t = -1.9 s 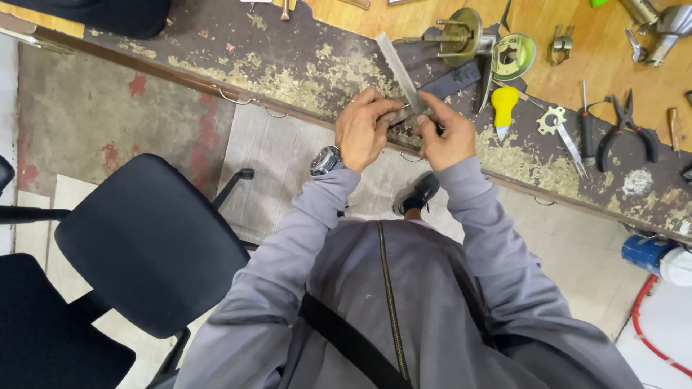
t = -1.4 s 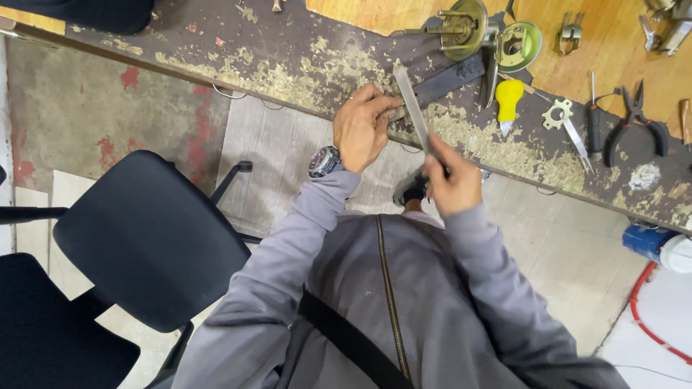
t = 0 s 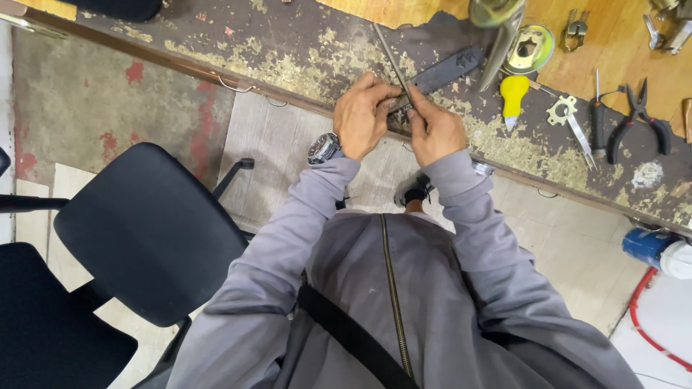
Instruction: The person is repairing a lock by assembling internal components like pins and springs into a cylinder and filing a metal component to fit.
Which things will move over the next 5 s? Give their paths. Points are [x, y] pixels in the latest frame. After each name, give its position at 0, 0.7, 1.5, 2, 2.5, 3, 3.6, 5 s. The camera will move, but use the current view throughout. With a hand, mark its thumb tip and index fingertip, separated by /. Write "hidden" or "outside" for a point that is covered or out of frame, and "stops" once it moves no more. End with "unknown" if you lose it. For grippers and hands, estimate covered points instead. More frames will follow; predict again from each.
flat metal file with black handle: [400, 78] [394, 74] [417, 112] [407, 78] [413, 95] [420, 62] [468, 75] [397, 82]
small silver key: [394, 100] [391, 100] [395, 103] [399, 98] [399, 104] [415, 76] [506, 67] [396, 103]
left hand: [393, 99]/[400, 96] [394, 102]/[398, 100] [393, 98]/[402, 96] [392, 101]/[400, 97] [391, 97]/[403, 96] [415, 84]/[419, 70] [494, 77]/[495, 61] [396, 100]/[399, 99]
right hand: [413, 114]/[408, 88] [418, 113]/[411, 87] [428, 143]/[424, 117] [421, 104]/[417, 78] [421, 123]/[418, 97] [429, 113]/[429, 84] [509, 107]/[515, 86] [414, 115]/[406, 92]

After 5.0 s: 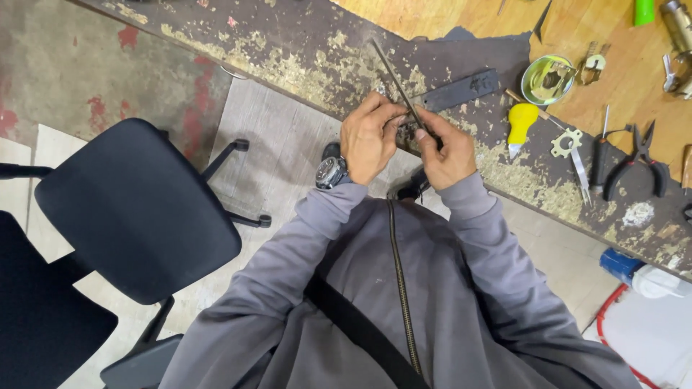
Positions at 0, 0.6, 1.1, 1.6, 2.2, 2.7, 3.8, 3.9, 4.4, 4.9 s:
flat metal file with black handle: [405, 97] [412, 128] [404, 88] [402, 89] [401, 95] [404, 109] [390, 87] [414, 130] [432, 76] outside
small silver key: [402, 118] [400, 114] [401, 112] [401, 116] [399, 115] [398, 121] [394, 115] [396, 119] [434, 109] [588, 112]
left hand: [403, 115]/[406, 115] [399, 115]/[400, 116] [403, 113]/[407, 114] [403, 114]/[407, 115] [401, 114]/[401, 114] [400, 115]/[402, 115] [406, 114]/[406, 114] [404, 116]/[404, 114] [430, 122]/[430, 104] [565, 123]/[573, 110]
right hand: [420, 131]/[414, 107] [427, 161]/[423, 138] [426, 123]/[419, 101] [421, 125]/[414, 104] [421, 142]/[416, 121] [415, 140]/[413, 117] [423, 134]/[416, 111] [433, 164]/[429, 140] [434, 116]/[441, 90] [568, 148]/[596, 123]

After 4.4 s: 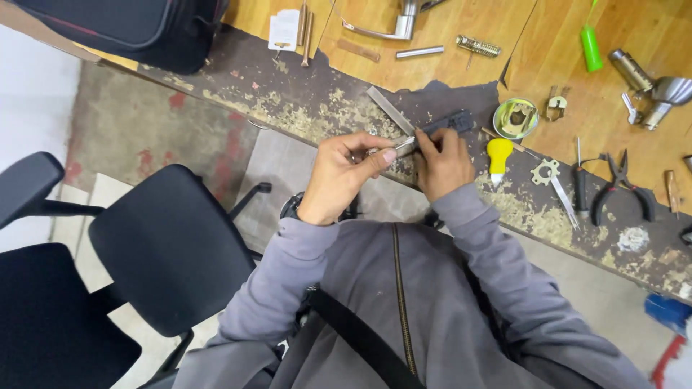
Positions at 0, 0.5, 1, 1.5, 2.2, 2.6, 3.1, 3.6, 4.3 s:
flat metal file with black handle: [402, 121] [567, 131] stops
small silver key: [398, 145] [528, 144] [598, 139] [635, 70] [655, 69] [682, 75] [687, 79] stops
brass lock cylinder plug: [478, 46] [478, 46] [477, 51] [601, 49] [647, 55] [685, 52] outside [691, 56] [686, 59]
left hand: [395, 155]/[395, 141] [512, 153]/[519, 143] [467, 62]/[476, 36] [586, 70]/[612, 41] [634, 79]/[658, 37] [670, 75]/outside [679, 73]/outside [673, 77]/outside [667, 82]/outside
right hand: [416, 154]/[420, 133] [514, 173]/[532, 152] [614, 147]/[614, 136] [657, 74]/[659, 65] [653, 79]/[655, 56] [671, 90]/[685, 57] [665, 94]/[684, 60] [658, 96]/[681, 62] [668, 94]/[681, 66]

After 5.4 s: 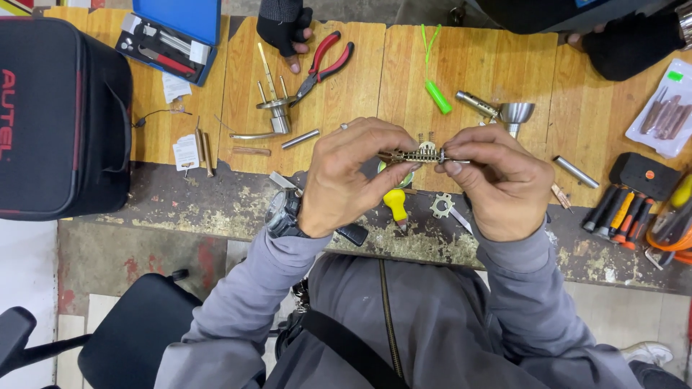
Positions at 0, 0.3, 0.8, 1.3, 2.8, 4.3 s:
small silver key: [454, 160] [455, 157] [451, 160] [452, 200] [459, 232] [445, 259]
brass lock cylinder plug: [412, 157] [412, 157] [431, 170] [430, 207] [428, 229] [413, 254]
left hand: [413, 160]/[418, 146] [416, 163]/[420, 147] [433, 172]/[442, 161] [433, 211]/[441, 198] [428, 227]/[430, 216] [420, 262]/[437, 245]
right hand: [446, 161]/[450, 153] [445, 159]/[445, 149] [451, 166]/[447, 159] [452, 197]/[451, 203] [458, 229]/[456, 221] [439, 258]/[438, 276]

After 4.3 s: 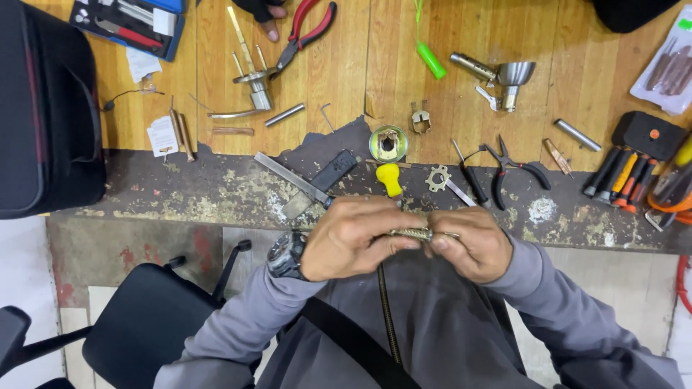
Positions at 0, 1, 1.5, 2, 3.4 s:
flat metal file with black handle: [305, 186] [305, 186] [305, 186] [299, 197] [269, 211]
small silver key: [443, 234] [462, 185] [450, 193] [313, 207] [283, 200]
brass lock cylinder plug: [410, 232] [334, 100] [335, 97] [323, 107] hidden
left hand: [417, 240]/[435, 221] [343, 106]/[340, 97] [341, 104]/[335, 85] [319, 219]/[313, 208] [290, 211]/[299, 205]
right hand: [437, 233]/[436, 252] [476, 189]/[468, 221] [466, 195]/[456, 226] [325, 229]/[316, 199] [320, 218]/[310, 200]

